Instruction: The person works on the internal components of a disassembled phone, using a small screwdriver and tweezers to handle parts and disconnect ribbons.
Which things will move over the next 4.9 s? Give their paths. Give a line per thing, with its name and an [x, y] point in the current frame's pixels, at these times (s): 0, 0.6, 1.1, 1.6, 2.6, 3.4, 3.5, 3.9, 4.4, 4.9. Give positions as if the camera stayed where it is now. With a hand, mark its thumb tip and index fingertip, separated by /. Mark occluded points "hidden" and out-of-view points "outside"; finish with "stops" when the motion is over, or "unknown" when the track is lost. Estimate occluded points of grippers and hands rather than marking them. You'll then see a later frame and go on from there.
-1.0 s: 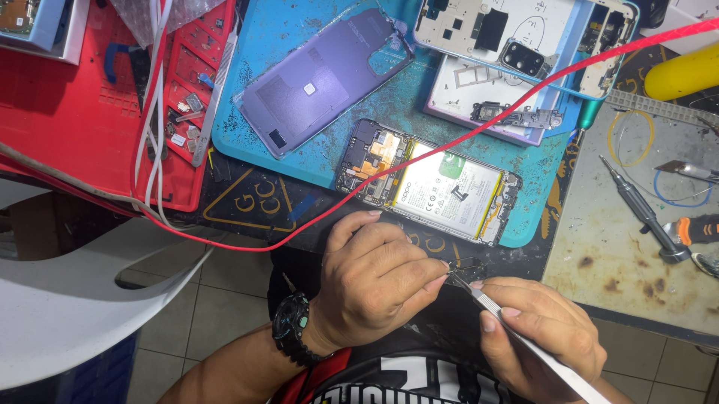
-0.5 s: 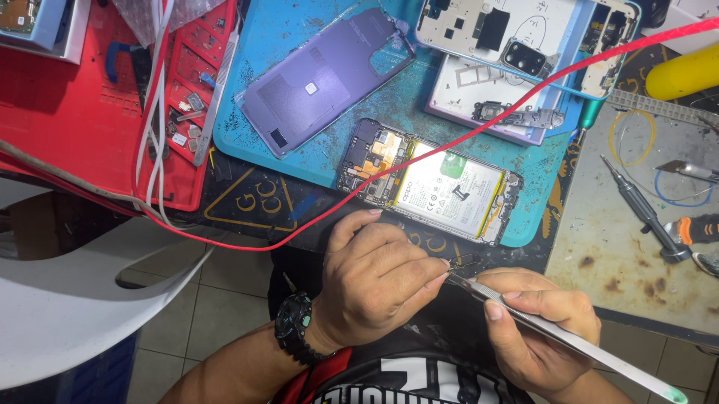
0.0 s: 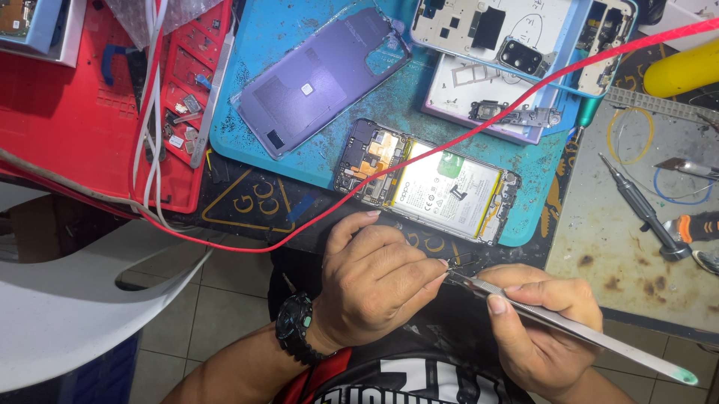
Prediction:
long silver scalpel-like tool with green end: [573, 328] [583, 318] [571, 337] [572, 340] [578, 322] [566, 337] [566, 336] [562, 344] [524, 357] [519, 355]
right hand: [496, 295]/[522, 289] [513, 298]/[540, 288] [498, 300]/[526, 293] [493, 296]/[518, 292] [504, 297]/[527, 287] [491, 297]/[514, 290] [489, 297]/[513, 291] [484, 304]/[506, 292] [473, 310]/[497, 306] [466, 310]/[488, 302]

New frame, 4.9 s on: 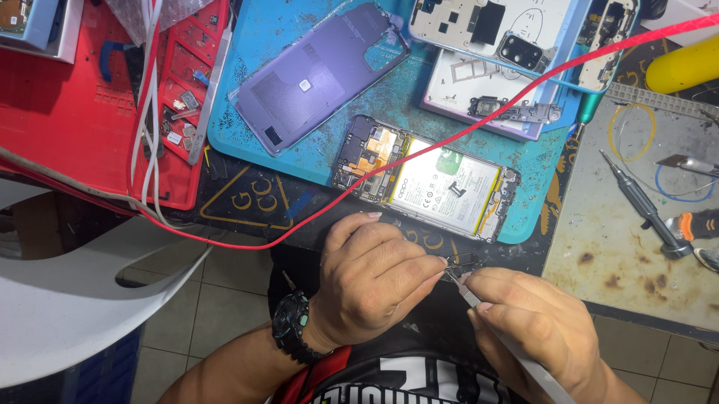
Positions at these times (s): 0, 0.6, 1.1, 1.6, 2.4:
long silver scalpel-like tool with green end: [520, 357] [502, 362] [489, 360] [509, 366] [512, 362]
right hand: [467, 311]/[489, 303] [456, 306]/[481, 307] [455, 310]/[481, 316] [470, 321]/[505, 324] [467, 303]/[491, 304]

